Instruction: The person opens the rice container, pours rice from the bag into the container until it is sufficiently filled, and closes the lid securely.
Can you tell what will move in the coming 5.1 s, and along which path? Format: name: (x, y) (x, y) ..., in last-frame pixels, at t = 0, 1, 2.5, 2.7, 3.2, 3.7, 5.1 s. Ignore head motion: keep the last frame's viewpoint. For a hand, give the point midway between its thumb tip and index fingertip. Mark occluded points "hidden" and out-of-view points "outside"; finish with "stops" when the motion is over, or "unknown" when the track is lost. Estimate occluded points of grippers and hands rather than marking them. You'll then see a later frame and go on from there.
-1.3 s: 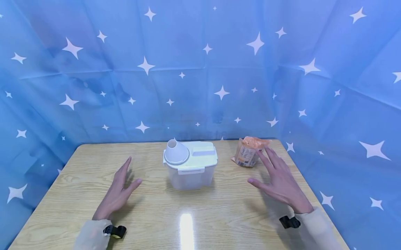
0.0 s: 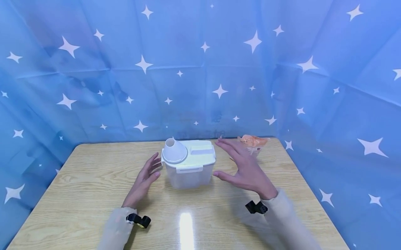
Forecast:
left hand: (163, 162) (180, 167) stops
right hand: (220, 158) (196, 168) (194, 168) (194, 167) (191, 166) (189, 165) (194, 171)

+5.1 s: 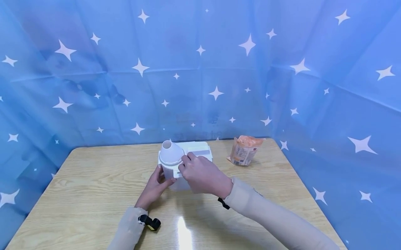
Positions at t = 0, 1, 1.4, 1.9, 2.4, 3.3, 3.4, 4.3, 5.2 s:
right hand: (192, 171) (194, 173) (197, 170) (207, 152) (216, 145) (215, 151) stops

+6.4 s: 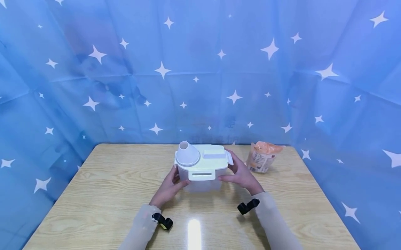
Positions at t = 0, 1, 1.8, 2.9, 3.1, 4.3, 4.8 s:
left hand: (190, 170) (182, 163) (179, 159) (181, 159) (180, 157) (183, 165) (191, 170)

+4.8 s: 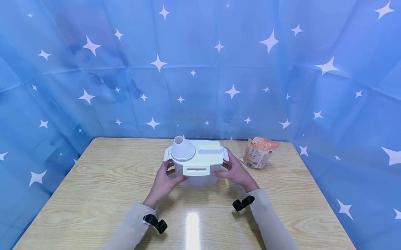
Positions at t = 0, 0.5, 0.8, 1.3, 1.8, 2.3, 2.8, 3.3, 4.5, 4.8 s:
left hand: (187, 165) (186, 165) (186, 162) (187, 157) (186, 157) (184, 160) (186, 162) (185, 161) (186, 164) (188, 168)
right hand: (219, 159) (219, 161) (219, 163) (217, 167) (217, 167) (220, 163) (219, 161) (217, 165) (220, 165) (220, 162)

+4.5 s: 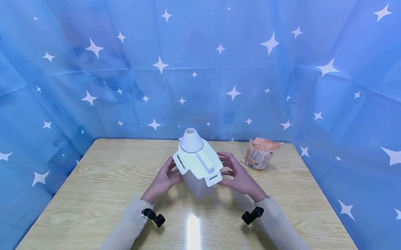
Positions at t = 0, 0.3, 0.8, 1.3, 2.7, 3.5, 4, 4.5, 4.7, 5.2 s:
left hand: (187, 165) (190, 169) (194, 171) (192, 170) (191, 173) (193, 173) (191, 171) (189, 171) (189, 172) (191, 175)
right hand: (222, 166) (221, 163) (219, 165) (218, 168) (218, 162) (216, 161) (217, 165) (218, 166) (221, 163) (218, 158)

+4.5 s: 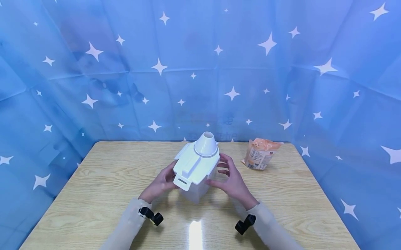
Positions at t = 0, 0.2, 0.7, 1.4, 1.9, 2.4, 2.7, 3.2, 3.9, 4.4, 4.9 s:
right hand: (218, 166) (221, 164) (218, 159) (218, 163) (219, 166) (220, 163) (219, 162) (220, 165) (220, 167) (227, 162) (223, 162)

